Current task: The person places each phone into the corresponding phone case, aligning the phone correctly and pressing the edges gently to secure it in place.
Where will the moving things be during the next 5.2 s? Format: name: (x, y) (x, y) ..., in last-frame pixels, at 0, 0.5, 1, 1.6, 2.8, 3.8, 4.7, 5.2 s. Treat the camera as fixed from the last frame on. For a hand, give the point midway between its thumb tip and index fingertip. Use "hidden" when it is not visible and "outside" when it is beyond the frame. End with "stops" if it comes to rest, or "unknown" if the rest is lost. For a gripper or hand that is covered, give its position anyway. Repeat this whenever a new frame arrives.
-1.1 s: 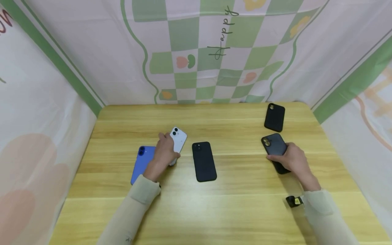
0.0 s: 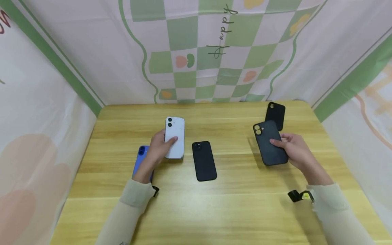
white smartphone: (175, 137) (186, 138) (197, 141) (198, 142) (199, 141) (198, 141) (201, 143) (202, 146)
black phone case: (270, 143) (256, 132) (231, 127) (209, 129) (199, 136) (198, 139) (201, 143) (202, 146)
left hand: (184, 134) (195, 134) (205, 136) (203, 130) (205, 131) (204, 133) (209, 137) (211, 140)
right hand: (277, 139) (263, 128) (240, 123) (217, 125) (207, 134) (215, 136) (213, 123) (206, 124)

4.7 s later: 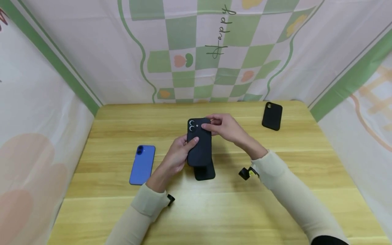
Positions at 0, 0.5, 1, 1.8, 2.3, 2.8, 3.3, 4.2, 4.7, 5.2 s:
white smartphone: (200, 142) (201, 146) (201, 146) (199, 144) (200, 144) (199, 141) (199, 141) (198, 139) (197, 135) (196, 133)
black phone case: (200, 142) (201, 146) (201, 146) (199, 144) (200, 144) (199, 141) (199, 141) (198, 139) (197, 135) (196, 133)
right hand: (211, 122) (205, 124) (206, 125) (212, 124) (214, 123) (215, 128) (215, 133) (215, 136) (214, 145) (214, 150)

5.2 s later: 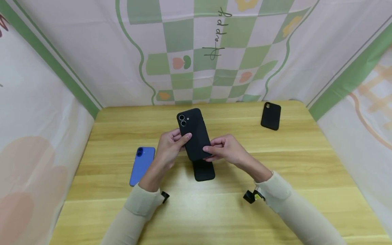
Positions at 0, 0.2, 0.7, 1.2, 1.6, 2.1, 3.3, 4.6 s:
white smartphone: (195, 134) (195, 134) (194, 135) (195, 136) (195, 139) (192, 137) (191, 132) (204, 143)
black phone case: (195, 134) (195, 134) (194, 135) (195, 136) (195, 139) (192, 137) (191, 132) (204, 143)
left hand: (200, 133) (200, 132) (199, 132) (199, 134) (199, 136) (195, 130) (193, 126) (209, 135)
right hand: (212, 150) (212, 150) (213, 150) (213, 152) (215, 155) (214, 147) (207, 153) (220, 145)

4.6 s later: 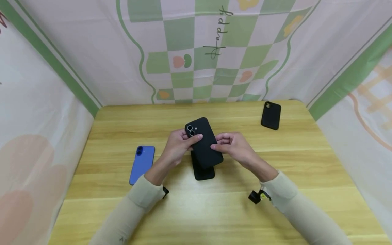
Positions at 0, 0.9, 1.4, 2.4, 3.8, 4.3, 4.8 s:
white smartphone: (204, 142) (221, 146) (228, 151) (230, 156) (229, 160) stops
black phone case: (204, 142) (221, 146) (228, 151) (230, 156) (229, 160) stops
left hand: (210, 135) (225, 138) (232, 145) (230, 145) (212, 133) (160, 138) (153, 156)
right hand: (220, 144) (235, 148) (242, 155) (244, 159) (273, 128) (294, 123) (288, 120)

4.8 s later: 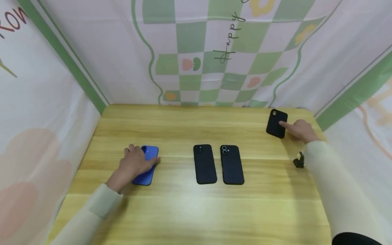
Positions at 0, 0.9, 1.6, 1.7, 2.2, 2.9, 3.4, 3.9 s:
blue smartphone: (146, 165) (145, 163) (145, 164) (145, 163) (146, 163) (143, 163) (142, 161) (150, 155)
black phone case: (277, 123) (277, 123) (273, 126) (273, 127) (269, 129) (265, 129) (264, 127) (260, 124)
left hand: (156, 156) (157, 157) (156, 156) (156, 156) (157, 156) (155, 153) (156, 150) (160, 141)
right hand: (295, 128) (288, 125) (285, 128) (285, 128) (282, 130) (274, 126) (273, 127) (267, 125)

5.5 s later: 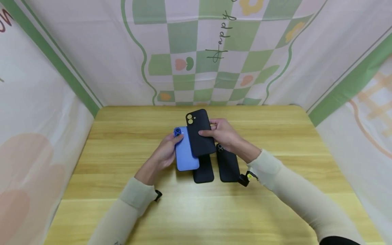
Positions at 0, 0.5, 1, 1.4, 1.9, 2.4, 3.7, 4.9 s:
blue smartphone: (186, 148) (188, 149) (191, 149) (192, 149) (190, 149) (192, 150) stops
black phone case: (201, 133) (193, 138) (190, 141) (190, 142) (188, 143) (190, 145) (192, 149) (194, 149)
left hand: (192, 132) (190, 126) (194, 128) (197, 131) (195, 132) (198, 132) (202, 137) (205, 142)
right hand: (207, 128) (199, 134) (196, 137) (196, 139) (205, 135) (204, 126) (205, 129) (203, 127)

